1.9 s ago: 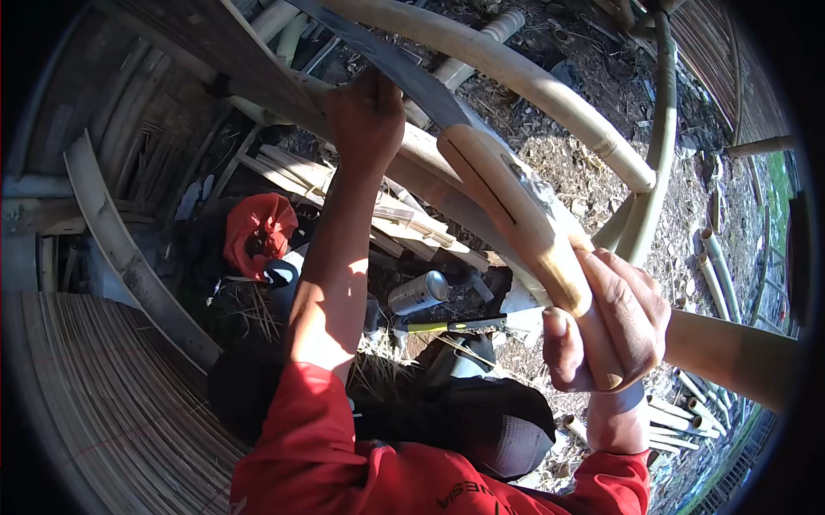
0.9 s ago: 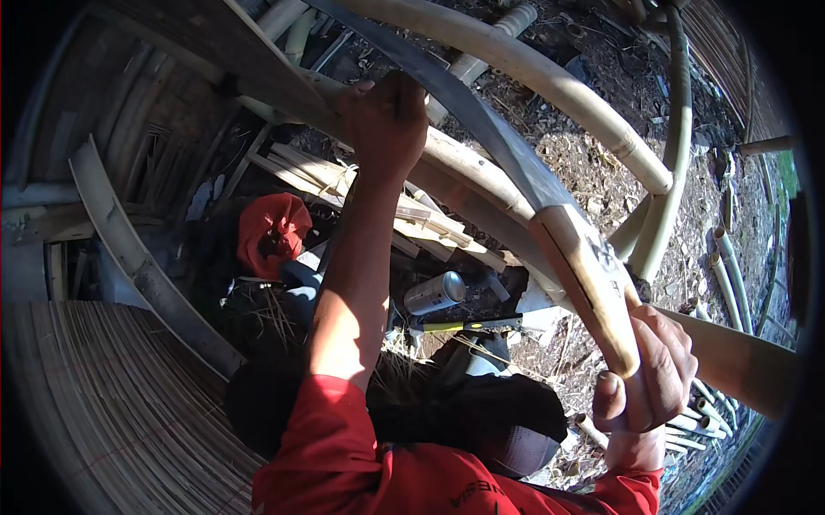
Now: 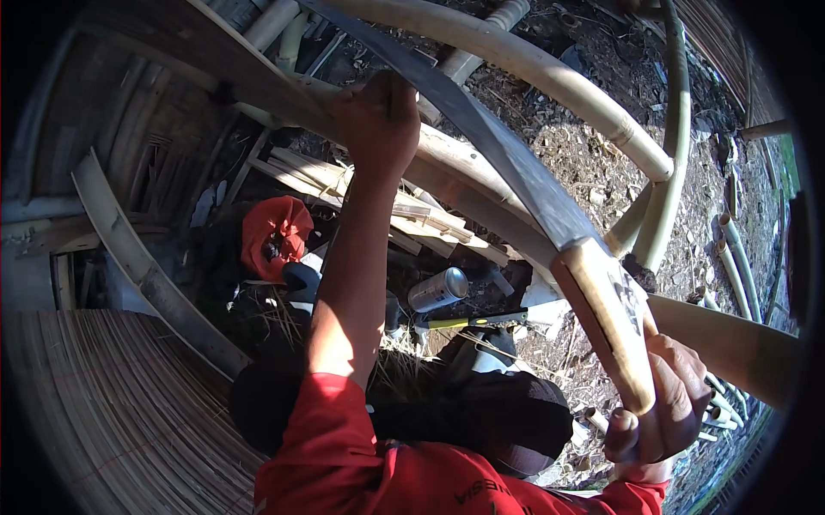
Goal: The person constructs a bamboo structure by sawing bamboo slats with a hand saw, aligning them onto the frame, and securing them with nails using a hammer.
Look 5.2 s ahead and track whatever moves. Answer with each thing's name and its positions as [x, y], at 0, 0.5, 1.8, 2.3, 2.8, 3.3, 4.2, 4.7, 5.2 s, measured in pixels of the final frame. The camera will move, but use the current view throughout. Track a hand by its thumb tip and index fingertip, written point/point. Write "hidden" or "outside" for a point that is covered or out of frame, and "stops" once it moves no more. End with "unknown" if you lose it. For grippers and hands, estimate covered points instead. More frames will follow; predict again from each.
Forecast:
hand saw with wooden handle: [541, 200] [567, 214] [587, 227] [579, 224] [583, 207] [589, 205] [568, 207] [582, 190] [621, 149]
dark bamboo slat: hidden [347, 238] hidden hidden [342, 223] [339, 223] [334, 223] [337, 229] [405, 72]
left hand: [413, 77]/[413, 87] [431, 81]/[432, 98] [413, 60]/[415, 87] [400, 64]/[406, 90] [408, 52]/[416, 75] [376, 54]/[382, 83] [398, 61]/[402, 82] [409, 61]/[408, 91] [395, 59]/[394, 95]
right hand: [617, 414]/[644, 346] [635, 409]/[657, 352] [648, 434]/[668, 371] [642, 426]/[664, 360] [642, 412]/[662, 342] [661, 400]/[670, 335] [662, 396]/[643, 367] [677, 373]/[657, 357] [614, 302]/[641, 281]

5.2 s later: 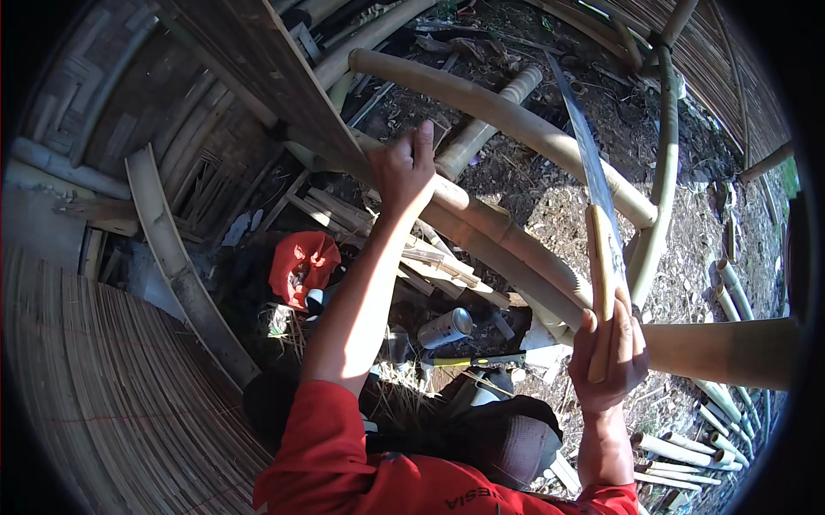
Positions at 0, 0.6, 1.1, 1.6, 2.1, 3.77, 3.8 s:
dark bamboo slat: [436, 135] [509, 200] [493, 297] [350, 145] [375, 35] stops
left hand: [429, 124]/[425, 152] [521, 178]/[469, 212] [535, 333]/[455, 290] unknown
right hand: [594, 318]/[616, 298] [615, 308]/[601, 270] [612, 281]/[577, 340] [412, 262]/[419, 216] [362, 82]/[375, 73] [360, 67]/[369, 48] [361, 68]/[371, 47]

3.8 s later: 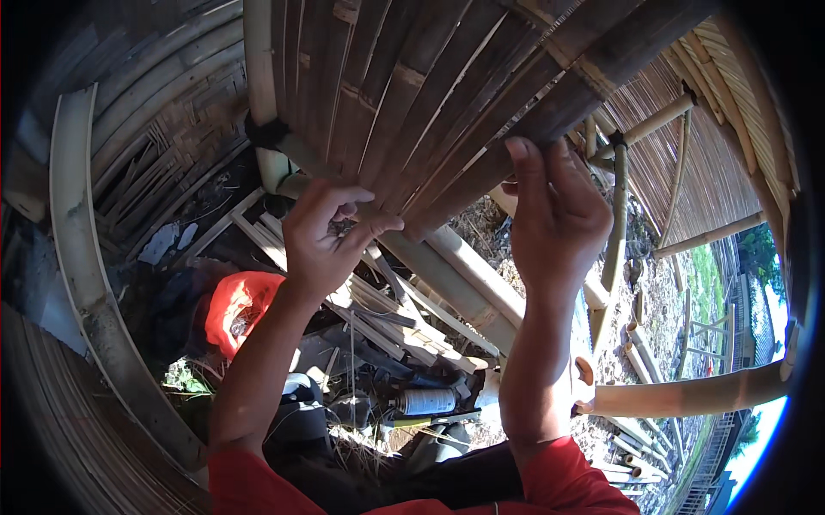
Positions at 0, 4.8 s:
claw hammer with yellow handle: [423, 421] [366, 414]
right hand: [519, 142]/[529, 121] [379, 426]/[378, 421]

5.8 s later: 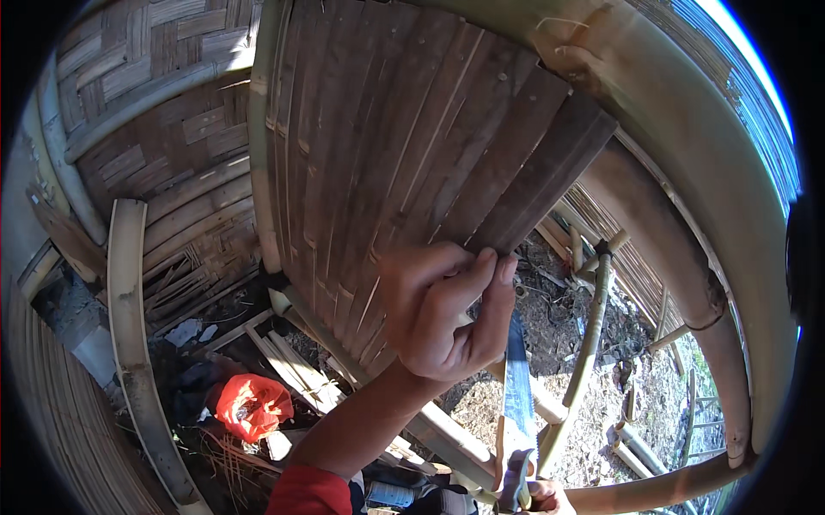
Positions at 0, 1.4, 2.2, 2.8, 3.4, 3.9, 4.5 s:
dark bamboo slat: [528, 200] [465, 258] [418, 296] [413, 294] [407, 295] [418, 294] [415, 299]
claw hammer with yellow handle: [516, 487] [646, 124] [649, 132] [767, 376] [776, 300] [759, 335] hidden
left hand: [499, 265]/[488, 265] outside [555, 190]/[555, 166] [560, 177]/[566, 144] [567, 178]/[570, 144] [578, 186]/[577, 138] [580, 214]/[568, 187]
right hand: [521, 510]/[516, 481] [602, 179]/[700, 73] [606, 186]/[698, 100] unknown

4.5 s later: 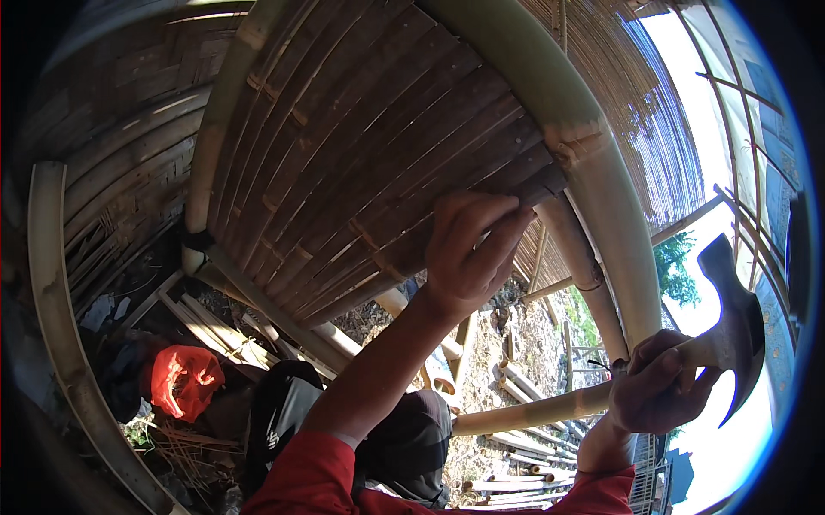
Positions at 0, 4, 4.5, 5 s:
dark bamboo slat: [406, 264] [423, 265] stops
claw hammer with yellow handle: [706, 348] hidden hidden [569, 148]
left hand: [527, 218]/[531, 206] [185, 371]/[176, 369] [180, 393]/[174, 390] [187, 360]/[182, 352]

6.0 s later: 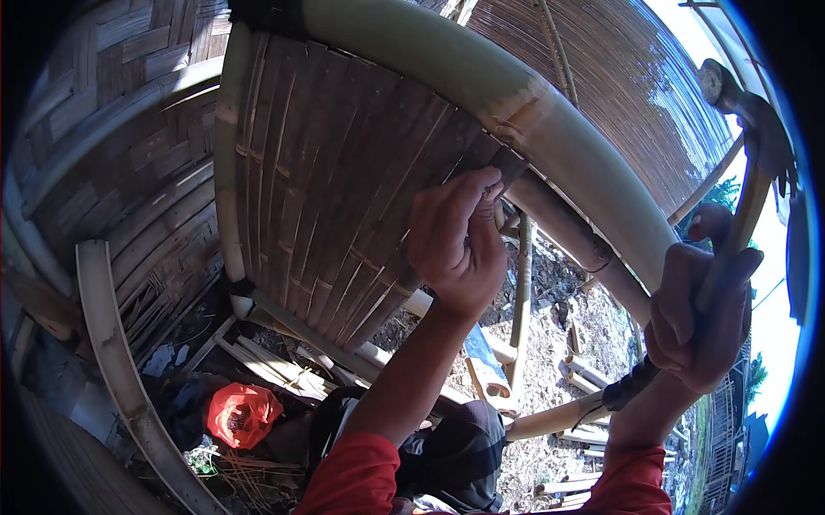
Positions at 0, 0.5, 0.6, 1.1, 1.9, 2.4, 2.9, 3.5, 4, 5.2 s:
dark bamboo slat: [406, 290] [397, 293] [397, 293] [411, 281] [427, 285] [427, 292] [442, 285] [454, 284] [444, 291] [443, 293]
claw hammer with yellow handle: [748, 200] [645, 248] [651, 246] [619, 253] [642, 388] [561, 428] [674, 344] [695, 396] [690, 256] [666, 273]
small metal nail: hidden hidden hidden [504, 176] [487, 179] stops
left hand: [485, 183]/[490, 173] [480, 184]/[490, 169] [479, 183]/[489, 168] [485, 183]/[491, 166] [496, 222]/[494, 206] [484, 230]/[489, 210] [489, 227]/[494, 209] [496, 232]/[498, 212] [489, 230]/[495, 215] [488, 232]/[493, 215]
right hand: [740, 251]/[694, 201] [633, 296]/[651, 233] [634, 297]/[654, 231] [605, 288]/[594, 246] [634, 408]/[670, 348] [551, 449]/[539, 429] [619, 344]/[610, 316] [680, 399]/[661, 345] [665, 297]/[649, 276] [618, 284]/[620, 289]

